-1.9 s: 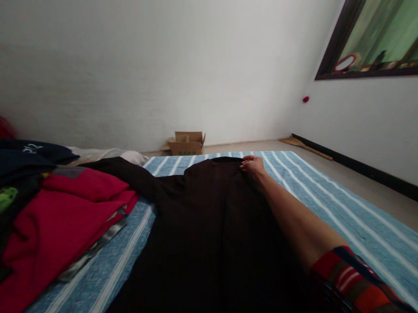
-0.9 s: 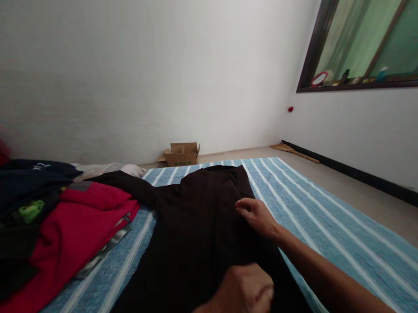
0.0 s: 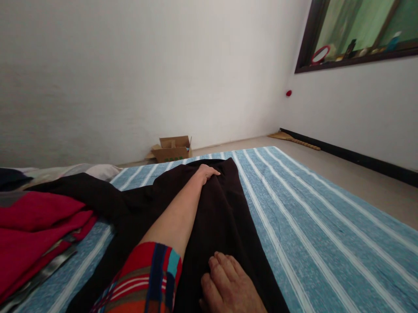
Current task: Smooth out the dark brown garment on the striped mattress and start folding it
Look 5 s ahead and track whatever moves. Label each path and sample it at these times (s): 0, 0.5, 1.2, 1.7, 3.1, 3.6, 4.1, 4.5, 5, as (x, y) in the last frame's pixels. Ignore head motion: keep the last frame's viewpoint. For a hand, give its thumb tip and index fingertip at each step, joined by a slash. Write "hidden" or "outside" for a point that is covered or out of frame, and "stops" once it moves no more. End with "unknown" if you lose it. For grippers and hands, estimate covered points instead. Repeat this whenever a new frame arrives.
dark brown long-sleeved garment: (201, 228) (200, 228) (202, 228) (201, 229) (186, 263) (182, 289) (170, 290) outside outside
left hand: (221, 173)/(214, 172) (219, 169)/(215, 170) (222, 170)/(217, 169) (219, 173)/(218, 170) (239, 212)/(226, 194) (241, 213)/(229, 192) (240, 215)/(232, 199) (237, 237)/(230, 216) outside/(230, 265)
right hand: (195, 299)/(199, 279) (201, 293)/(203, 279) (201, 292)/(203, 279) (202, 293)/(202, 279) (211, 297)/(207, 291) (215, 298)/(212, 291) (216, 299)/(206, 286) outside outside

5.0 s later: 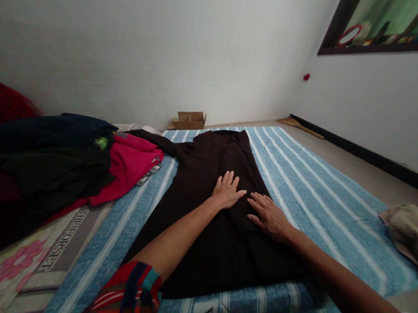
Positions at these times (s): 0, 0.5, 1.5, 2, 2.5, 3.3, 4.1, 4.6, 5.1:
dark brown long-sleeved garment: (214, 198) (208, 201) (204, 203) (208, 196) stops
right hand: (249, 217)/(247, 202) (249, 222)/(248, 205) (243, 232)/(245, 211) (242, 231)/(245, 209) (227, 228)/(233, 206) (228, 224)/(233, 203) stops

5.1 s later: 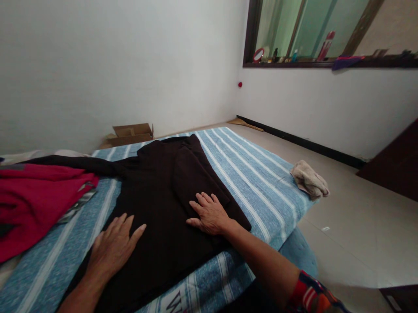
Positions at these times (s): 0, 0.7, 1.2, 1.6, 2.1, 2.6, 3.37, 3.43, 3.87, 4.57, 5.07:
dark brown long-sleeved garment: (162, 201) (162, 201) (162, 201) (162, 201) (162, 201) (162, 201) (162, 201) (162, 201) (162, 201) (162, 201) (162, 181)
right hand: (185, 223)/(190, 202) (185, 225)/(189, 206) (186, 229)/(190, 210) (187, 231)/(190, 211) (189, 232)/(191, 213) (189, 232)/(191, 214) (189, 235)/(190, 215) (184, 235)/(185, 215) (147, 186)/(150, 183) (155, 185)/(157, 186) (156, 185)/(157, 185)

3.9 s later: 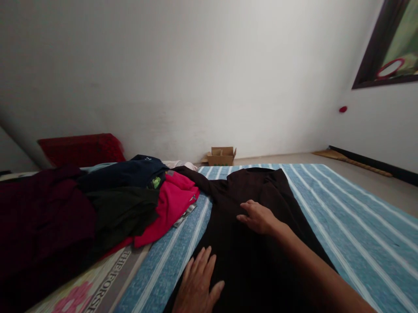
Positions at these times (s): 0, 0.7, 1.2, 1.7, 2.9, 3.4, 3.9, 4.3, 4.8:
dark brown long-sleeved garment: (250, 237) (250, 237) (249, 211) stops
left hand: (217, 281)/(217, 257) (235, 196)/(239, 197) (237, 180)/(237, 177) (238, 180)/(238, 180) (234, 178)/(234, 179) (234, 179)/(235, 180) (253, 186)/(254, 188) (262, 194)/(261, 195) (261, 192)/(260, 192)

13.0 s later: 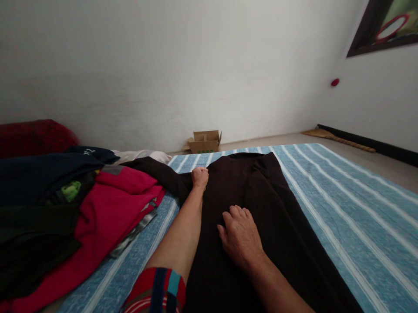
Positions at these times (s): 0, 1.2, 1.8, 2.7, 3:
dark brown long-sleeved garment: (233, 223) (232, 224) (226, 229) (244, 225) (235, 239)
left hand: (206, 170)/(209, 172) (164, 164)/(160, 162) (173, 156)/(180, 148) (216, 192)/(213, 194) (209, 214)/(206, 210)
right hand: (221, 225)/(223, 222) (222, 226)/(222, 224) (221, 227)/(221, 224) (216, 238)/(214, 229) (215, 206)/(217, 208)

